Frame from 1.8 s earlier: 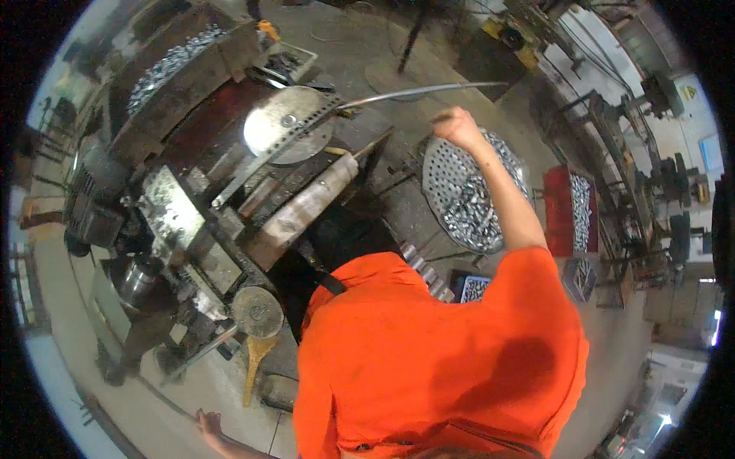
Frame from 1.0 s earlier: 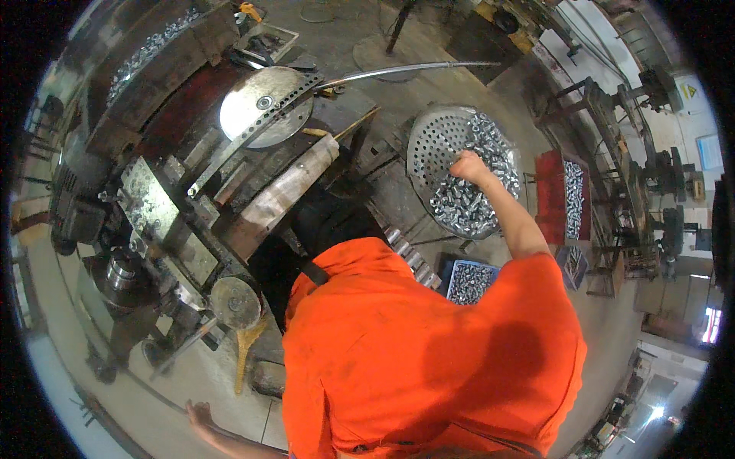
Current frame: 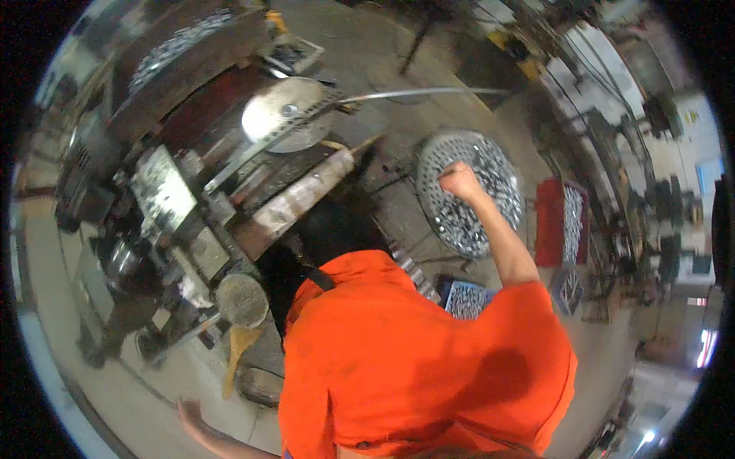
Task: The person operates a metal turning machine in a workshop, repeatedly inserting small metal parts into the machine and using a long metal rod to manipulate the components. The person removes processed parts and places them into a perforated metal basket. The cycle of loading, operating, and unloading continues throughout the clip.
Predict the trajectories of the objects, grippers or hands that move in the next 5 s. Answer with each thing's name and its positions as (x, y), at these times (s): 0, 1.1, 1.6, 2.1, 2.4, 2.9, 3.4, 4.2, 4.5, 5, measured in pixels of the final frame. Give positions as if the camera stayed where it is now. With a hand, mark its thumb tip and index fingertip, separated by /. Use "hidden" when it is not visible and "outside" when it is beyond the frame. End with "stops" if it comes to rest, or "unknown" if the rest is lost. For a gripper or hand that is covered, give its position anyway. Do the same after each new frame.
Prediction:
long curved steel clamping lever: (144, 382) (165, 402) (168, 423) (174, 416) stops
steel feed lever with round disc: (419, 92) (419, 92) (419, 92) (419, 92) (430, 94) (425, 147) (401, 175) (421, 98) (427, 104) (427, 104)
small shiny metal part: (442, 176) (147, 224) (143, 221) (145, 230) stops
left hand: (175, 395)/(180, 393) (219, 410)/(222, 418) (192, 441)/(191, 442) (220, 332)/(208, 330) (203, 339)/(199, 341) (157, 338)/(166, 341) (158, 337)/(163, 338) (171, 352)/(177, 348) (210, 328)/(206, 336) (220, 328)/(212, 333)
right hand: (444, 183)/(441, 180) (154, 233)/(154, 224) (151, 231)/(153, 224) (289, 117)/(275, 109) (402, 96)/(398, 81) (424, 158)/(428, 146) (406, 192)/(410, 180) (393, 121)/(398, 91) (383, 179)/(378, 163) (358, 156)/(349, 145)

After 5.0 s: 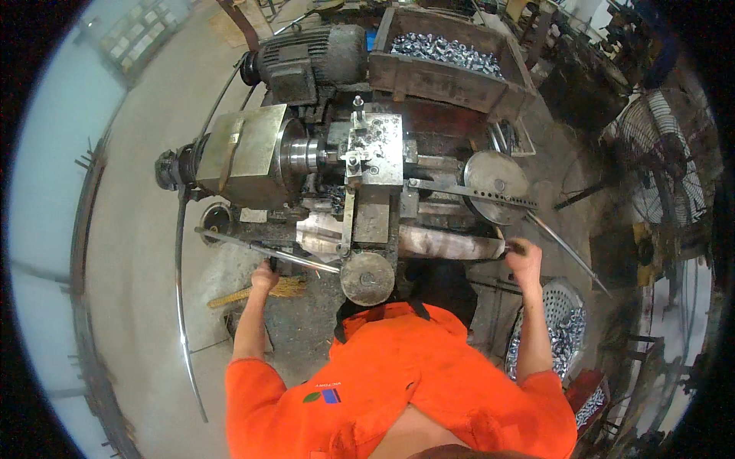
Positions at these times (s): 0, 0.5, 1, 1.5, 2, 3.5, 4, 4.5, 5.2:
long curved steel clamping lever: (179, 287) (179, 287) (199, 271) (199, 326) (199, 326) (199, 326) (199, 326) (199, 326) (201, 282)
small shiny metal part: (323, 156) (323, 153) (341, 148) hidden hidden hidden hidden hidden hidden
small shiny metal part: hidden hidden hidden hidden hidden (376, 243) (347, 227) (333, 202) (327, 151)
left hand: (280, 270)/(269, 266) (166, 284)/(161, 284) (219, 302)/(207, 307) (266, 259)/(256, 243) (295, 225)/(290, 222) (386, 250)/(384, 227) (332, 227)/(345, 207) (312, 214)/(323, 198) (223, 321)/(212, 322)
right hand: (511, 253)/(510, 241) (333, 170)/(329, 159) (348, 159)/(347, 146) (419, 162)/(406, 133) (563, 312)/(565, 306) (402, 271)/(384, 265) (374, 262)/(348, 248) (350, 216)/(338, 211) (333, 163)/(329, 162)

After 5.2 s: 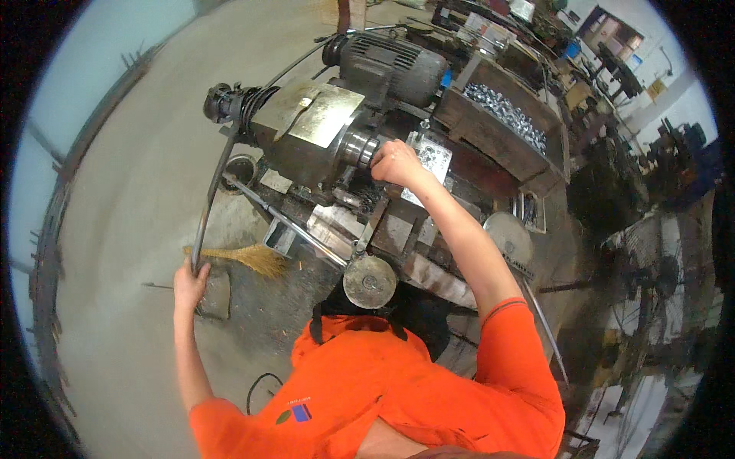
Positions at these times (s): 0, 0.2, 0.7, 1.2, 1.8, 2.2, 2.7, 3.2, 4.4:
long curved steel clamping lever: (204, 220) (204, 224) (168, 195) (181, 217) stops
steel feed lever with round disc: (548, 330) (548, 330) (548, 330) (548, 330) (527, 341) (494, 346) (500, 337) (549, 326) (559, 330)
straight steel cross-slide lever: (287, 223) (287, 223) (287, 223) (287, 223) (277, 217) (273, 215) (264, 216) (278, 223) (278, 223)
steel tool holder block: (431, 162) (431, 162) (431, 162) (431, 162) (411, 170) (415, 168) (413, 168) (425, 170) (425, 170)
left hand: (208, 267)/(195, 264) (203, 263)/(194, 262) (155, 220)/(153, 214) (262, 241)/(259, 234) (248, 185)/(249, 195) (258, 190)/(255, 187) (252, 191)/(252, 200) (242, 199)/(246, 203) (258, 232)/(254, 226)
right hand: (380, 168)/(375, 165) (381, 171)/(382, 167) (387, 176)/(384, 168) (510, 273)/(510, 258) (524, 350)/(529, 347) (481, 362)/(486, 362) (488, 360)/(501, 352) (522, 317)/(545, 308) (420, 193)/(420, 175)

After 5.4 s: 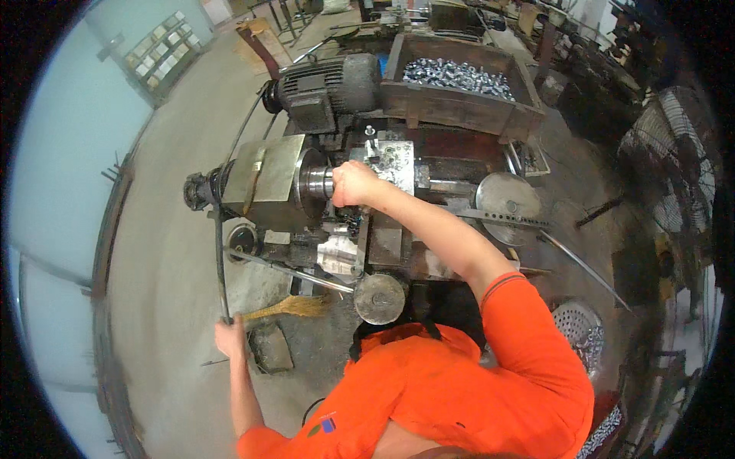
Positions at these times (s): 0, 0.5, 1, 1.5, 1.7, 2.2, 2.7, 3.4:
long curved steel clamping lever: (222, 293) (220, 264) (229, 290) stops
small shiny metal part: (339, 184) (450, 87) hidden hidden hidden hidden hidden hidden
small shiny metal part: hidden hidden hidden hidden hidden (542, 351) (546, 301) (370, 250)
left hand: (237, 315)/(228, 323) (230, 304)/(222, 303) (303, 248)/(297, 244) (304, 246)/(299, 241) (301, 248)/(298, 245) (305, 245)/(299, 240) (319, 245)/(318, 242) (379, 244)/(378, 256)
right hand: (342, 199)/(343, 188) (450, 110)/(447, 96) (554, 270)/(558, 254) (549, 358)/(554, 358) (547, 354)/(550, 353) (545, 351)/(547, 352) (547, 313)/(542, 306) (392, 283)/(379, 267)

